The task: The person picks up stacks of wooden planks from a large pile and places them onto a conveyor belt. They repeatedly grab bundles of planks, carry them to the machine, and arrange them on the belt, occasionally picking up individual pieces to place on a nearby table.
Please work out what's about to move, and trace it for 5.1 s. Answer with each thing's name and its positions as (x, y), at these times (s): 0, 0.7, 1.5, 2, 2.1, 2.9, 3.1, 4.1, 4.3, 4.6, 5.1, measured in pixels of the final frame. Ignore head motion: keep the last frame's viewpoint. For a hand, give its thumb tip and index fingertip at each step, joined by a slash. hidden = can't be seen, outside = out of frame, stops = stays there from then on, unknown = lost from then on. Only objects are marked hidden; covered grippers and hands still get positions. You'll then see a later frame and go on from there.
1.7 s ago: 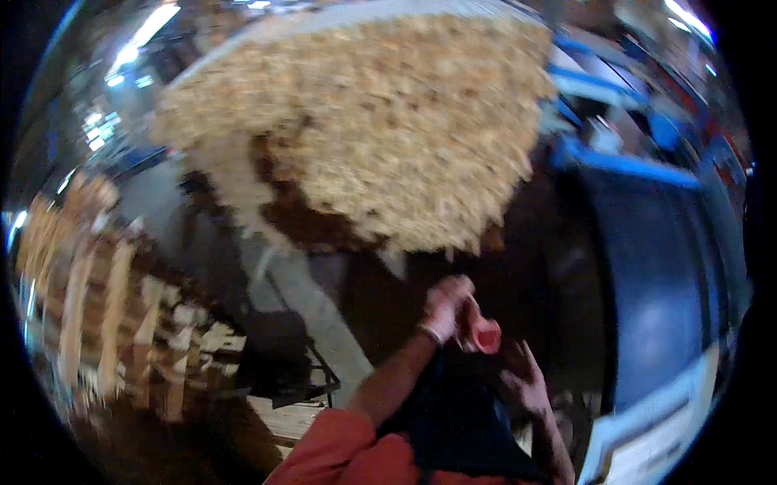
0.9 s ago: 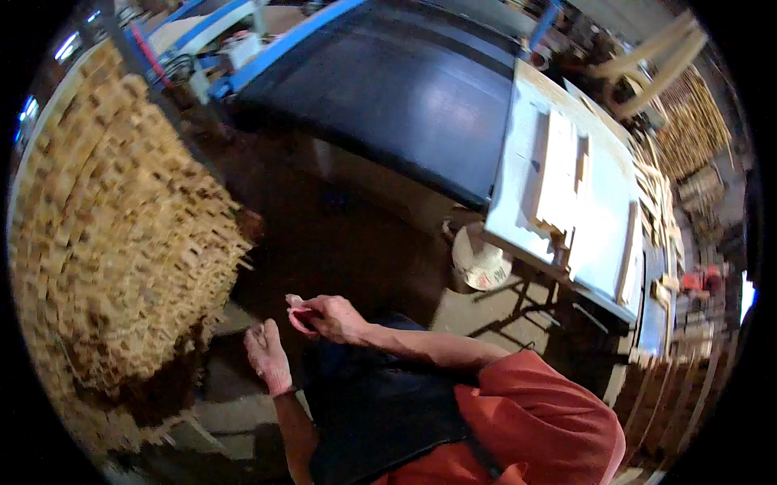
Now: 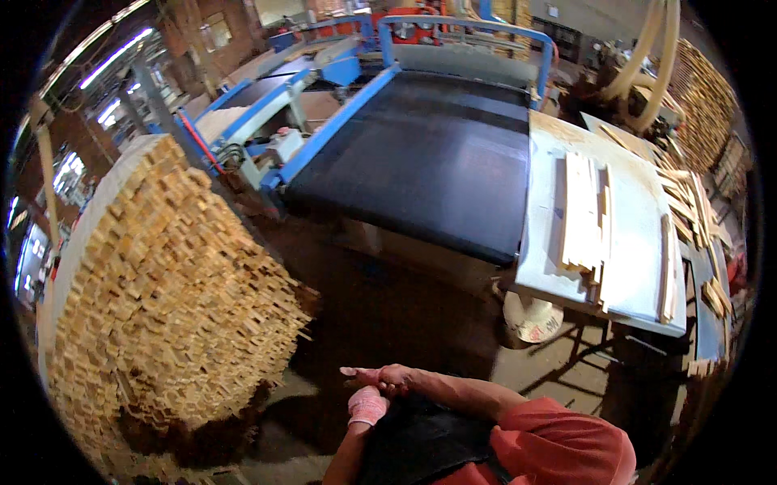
wide bundle of pale wooden planks: hidden (66, 295) (66, 295) (66, 295) (66, 295) (66, 295) (66, 295) (66, 295) (62, 340) (66, 342) (68, 336)
left hand: (387, 396)/(377, 398) (373, 359)/(370, 364) (365, 374)/(360, 373) (299, 390)/(299, 393) (303, 396)/(305, 397) unknown
right hand: (369, 387)/(357, 382) (339, 348)/(333, 333) (260, 325)/(243, 347) (285, 380)/(286, 370) (293, 393)/(292, 382) (109, 415)/(100, 402) (71, 397)/(61, 380) (47, 351)/(47, 325) (48, 357)/(48, 331) (57, 377)/(49, 341) (51, 361)/(49, 329)

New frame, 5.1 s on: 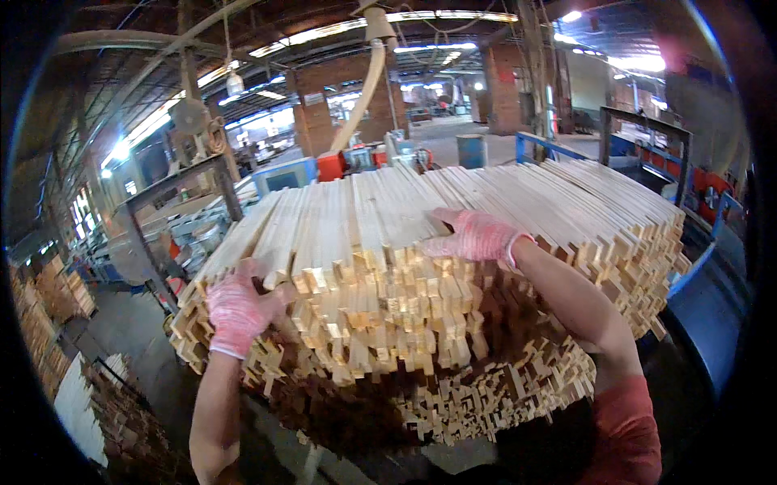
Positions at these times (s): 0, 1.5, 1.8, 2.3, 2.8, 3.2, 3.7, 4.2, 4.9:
wide bundle of pale wooden planks: (352, 224) (340, 296) (350, 291) (341, 249) (552, 238) (696, 318) (720, 365) (704, 343) (697, 308)
left hand: (289, 292)/(252, 266) (225, 290)/(247, 282) (236, 308)/(258, 294) (297, 321)/(300, 292) (547, 333)/(530, 285) (689, 321)/(686, 278) (712, 342)/(717, 320) (694, 322)/(683, 308) (696, 319)/(690, 303)
right hand: (424, 249)/(439, 215) (416, 261)/(417, 264) (440, 271)/(456, 239) (475, 297)/(501, 234) (693, 335)/(710, 271) unknown

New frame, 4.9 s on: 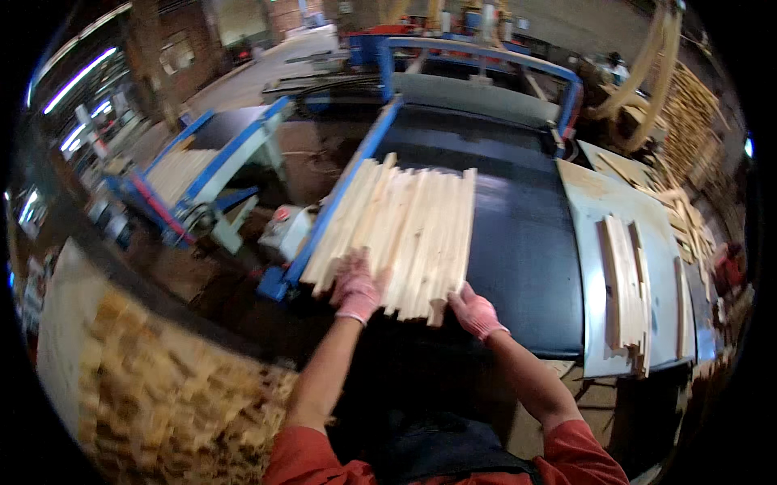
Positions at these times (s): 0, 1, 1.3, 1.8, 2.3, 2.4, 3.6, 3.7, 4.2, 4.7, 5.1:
narrow bundle of a few wooden planks: hidden hidden hidden hidden hidden hidden (513, 263) (496, 247) (486, 243) stops

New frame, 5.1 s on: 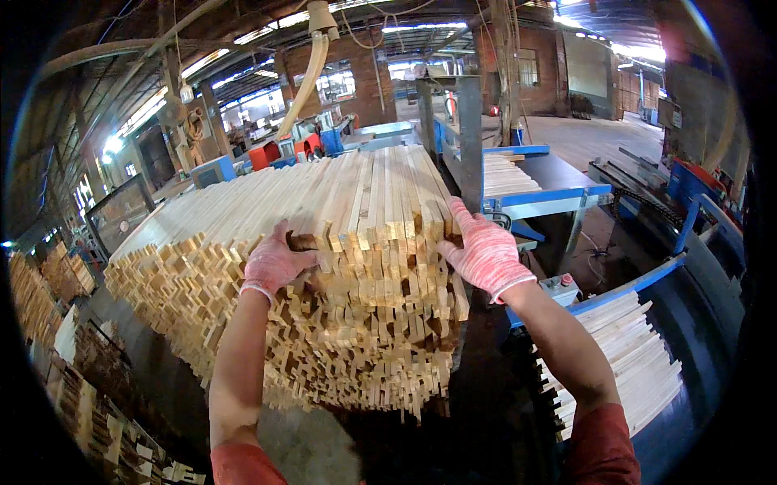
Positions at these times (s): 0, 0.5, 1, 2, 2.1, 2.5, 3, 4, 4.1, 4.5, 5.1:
wide bundle of pale and tan wooden planks: (382, 192) (374, 200) (383, 207) (375, 278) (370, 279) (374, 291) (360, 291) outside outside (627, 482) (630, 479)
left hand: (318, 258)/(284, 224) (327, 257)/(288, 230) (326, 268)/(294, 226) (261, 290)/(281, 280) (263, 284)/(286, 277) (277, 311)/(291, 291) (236, 343)/(247, 324) (596, 482)/(610, 459) (603, 477)/(606, 450) (623, 464)/(622, 440) outside
right hand: (447, 246)/(458, 205) (458, 230)/(452, 200) (472, 243)/(463, 219) (461, 270)/(456, 257) (458, 266)/(452, 256) (440, 299)/(447, 256) (431, 410)/(496, 334) unknown

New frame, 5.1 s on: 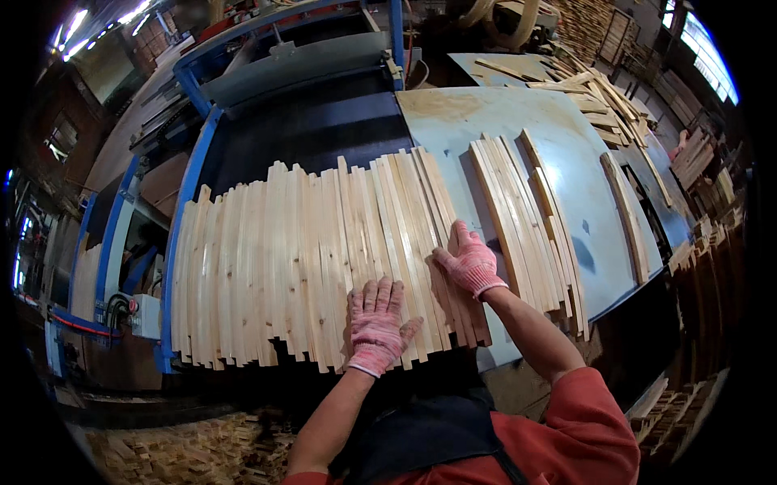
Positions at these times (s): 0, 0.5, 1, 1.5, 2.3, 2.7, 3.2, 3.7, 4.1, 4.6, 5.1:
thin pale wooden plank: (450, 242) (478, 244) (482, 245) (482, 245) (482, 245) (482, 245) (482, 245) (482, 245) (472, 255) (435, 244) (426, 250)
thin pale wooden plank: (461, 240) (490, 241) (486, 248) (486, 248) (486, 248) (486, 248) (486, 248) (486, 248) (486, 248) (486, 248) (493, 243)
pair of knotty wooden planks: hidden hidden hidden (386, 234) (271, 269) (268, 296) (265, 279) (262, 285) (263, 281) (266, 282) (254, 288)
left hand: (419, 320)/(396, 282) (418, 319)/(395, 282) (427, 320)/(395, 284) (414, 316)/(382, 283) (320, 326)/(283, 301) (354, 324)/(321, 304) (277, 319)/(259, 315) (275, 320)/(251, 300) (272, 318)/(246, 302) (275, 317)/(249, 302) (266, 313)/(241, 296)
right hand: (439, 253)/(463, 222) (477, 253)/(487, 230) (365, 181)/(360, 165) (346, 139)/(355, 119) (316, 190)/(314, 177) (300, 171)/(305, 147) (411, 192)/(425, 163) (445, 244)/(453, 216) (464, 256)/(462, 233) (434, 233)/(435, 216) (466, 254)/(467, 231)

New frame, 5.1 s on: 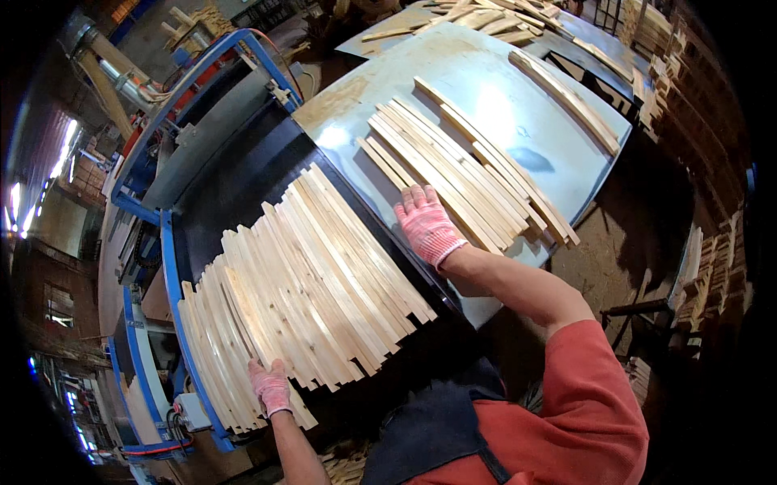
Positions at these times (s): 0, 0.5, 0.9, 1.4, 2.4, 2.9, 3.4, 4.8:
thin pale wooden plank: (420, 202) (383, 236) (349, 245) hidden hidden hidden hidden hidden
pair of knotty wooden planks: (261, 346) (263, 344) (294, 287) (368, 276) (570, 148) (623, 218) (621, 339) (617, 426)
left hand: (278, 362)/(253, 358) (274, 357)/(264, 353) (317, 350)/(288, 330) (186, 407)/(176, 412) (356, 339)/(348, 306) (604, 309)/(599, 264) (601, 377)/(597, 382) (518, 355)/(519, 351)
right hand: (412, 223)/(403, 202) (371, 219)/(364, 205) (283, 320)/(290, 307) (351, 302)/(358, 308) (574, 147)/(566, 154) (629, 223)/(615, 220) (637, 340)/(627, 332) (625, 415)/(619, 419)

